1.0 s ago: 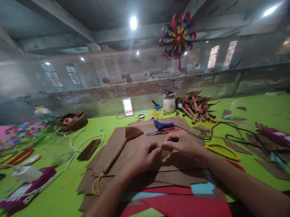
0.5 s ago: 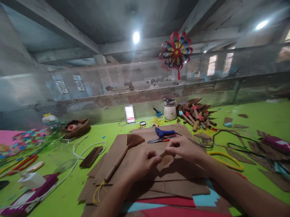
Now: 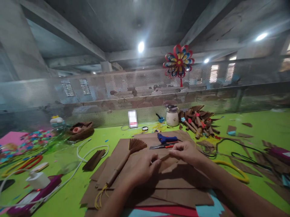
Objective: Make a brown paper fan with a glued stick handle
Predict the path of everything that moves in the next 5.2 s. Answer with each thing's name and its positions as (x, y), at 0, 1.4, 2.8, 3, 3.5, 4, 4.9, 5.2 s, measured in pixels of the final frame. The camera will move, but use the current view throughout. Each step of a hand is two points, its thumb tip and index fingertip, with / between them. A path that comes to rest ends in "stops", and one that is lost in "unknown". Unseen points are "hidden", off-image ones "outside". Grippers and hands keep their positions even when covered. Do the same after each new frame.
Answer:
folded brown paper sheet: (167, 160) (164, 166) (162, 171) (164, 172) (164, 170) (162, 166) (166, 167) (167, 166)
left hand: (159, 161)/(158, 168) (164, 164)/(164, 166) (154, 172)/(157, 173) (155, 173)/(159, 174) (159, 167)/(158, 175) (161, 166)/(156, 173) (160, 166)/(162, 170) (161, 166)/(163, 171)
right hand: (169, 152)/(175, 158) (166, 167)/(164, 172) (173, 172)/(169, 174) (175, 173)/(168, 175) (175, 169)/(165, 168) (169, 163)/(165, 165) (169, 160)/(171, 166) (170, 161)/(174, 167)

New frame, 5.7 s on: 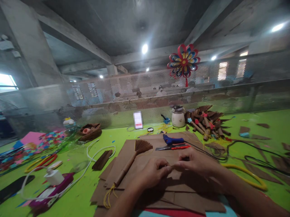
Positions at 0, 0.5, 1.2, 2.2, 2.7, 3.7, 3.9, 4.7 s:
folded brown paper sheet: (174, 169) (174, 165) (173, 157) (169, 165) (169, 171) (171, 172) (171, 170) (172, 169)
left hand: (171, 168)/(168, 178) (170, 167)/(166, 177) (168, 161)/(164, 171) (165, 154)/(167, 156) (166, 170)/(167, 174) (166, 169)/(167, 174) (164, 170)/(163, 173) (168, 165)/(166, 173)
right hand: (177, 165)/(181, 171) (178, 161)/(184, 167) (179, 148)/(184, 155) (176, 171)/(176, 177) (175, 172)/(174, 175) (177, 170)/(179, 175) (181, 170)/(182, 174) (182, 170)/(180, 170)

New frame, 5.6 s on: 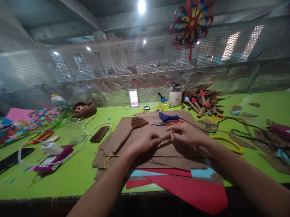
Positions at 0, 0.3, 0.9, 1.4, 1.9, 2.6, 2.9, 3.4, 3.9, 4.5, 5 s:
folded brown paper sheet: (165, 140) (165, 140) (166, 143) (165, 146) (168, 136) (169, 138) (169, 150) (163, 146) stops
left hand: (163, 140)/(161, 146) (165, 142)/(166, 145) (165, 143)/(166, 145) (162, 147)/(159, 150) (162, 140)/(158, 143) (168, 143)/(170, 149) (163, 132)/(165, 132) (159, 144)/(160, 145) (160, 145)/(160, 145) unknown
right hand: (174, 135)/(167, 132) (168, 137)/(167, 139) (167, 141)/(166, 145) (170, 144)/(173, 148) (175, 129)/(171, 131) (168, 135)/(169, 140) (166, 144)/(166, 149) (168, 144)/(167, 148) (166, 144)/(164, 147) (168, 145)/(168, 148) (171, 147)/(169, 149)

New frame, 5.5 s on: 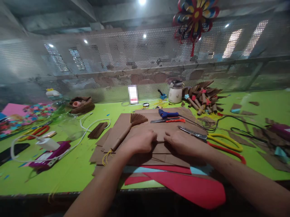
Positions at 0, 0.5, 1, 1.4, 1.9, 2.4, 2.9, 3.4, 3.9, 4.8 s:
folded brown paper sheet: (160, 141) (164, 141) (166, 137) (166, 139) (166, 137) (167, 140) (166, 137) (167, 134) (167, 139) (168, 132)
right hand: (168, 143)/(168, 144) (171, 138)/(168, 139) (168, 136)/(163, 133) (167, 137)/(166, 140) (171, 135)/(173, 137) (169, 139)/(169, 142) (171, 135)/(175, 138) (173, 125)/(178, 129) (169, 125)/(177, 132) (170, 123)/(173, 132)

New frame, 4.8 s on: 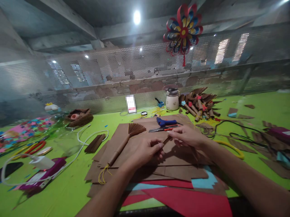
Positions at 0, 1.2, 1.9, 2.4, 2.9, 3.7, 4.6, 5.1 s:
folded brown paper sheet: (166, 142) (170, 138) stops
left hand: (166, 144)/(166, 148) (155, 140)/(158, 134) (157, 145)/(159, 133) (157, 146)/(160, 133) (157, 146)/(160, 133) (157, 145)/(161, 141) (156, 145)/(161, 144) (157, 143)/(161, 139)
right hand: (168, 133)/(172, 142) (168, 140)/(163, 137) (169, 140)/(165, 135) (169, 140)/(164, 134) (170, 141)/(164, 134) (170, 141)/(163, 135) (170, 137)/(164, 137) (170, 137)/(165, 136)

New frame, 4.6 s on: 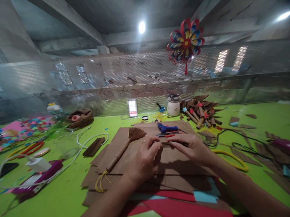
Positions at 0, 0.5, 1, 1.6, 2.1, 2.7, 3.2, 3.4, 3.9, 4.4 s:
folded brown paper sheet: (172, 145) (172, 144) (177, 141) (184, 157) (170, 154) (162, 152) (164, 146) (164, 146) (159, 146) (168, 169)
pleated brown paper strip: hidden hidden (160, 139) (158, 147) (155, 146) (148, 141) (148, 140) (147, 139) (144, 138) (148, 139)
left hand: (158, 152)/(163, 151) (159, 150)/(163, 146) (158, 145)/(158, 145) (164, 152)/(161, 145) (166, 151)/(166, 150) (159, 146)/(159, 145) (157, 143)/(153, 147) (157, 143)/(154, 145) (152, 138)/(150, 142) (158, 142)/(155, 144)
right hand: (173, 144)/(167, 144) (173, 145)/(167, 142) (171, 142)/(166, 137) (172, 132)/(168, 137) (165, 126)/(164, 138) (163, 137)/(159, 139) (169, 142)/(166, 135) (170, 139)/(167, 135) (168, 146)/(163, 144) (164, 153)/(162, 148)

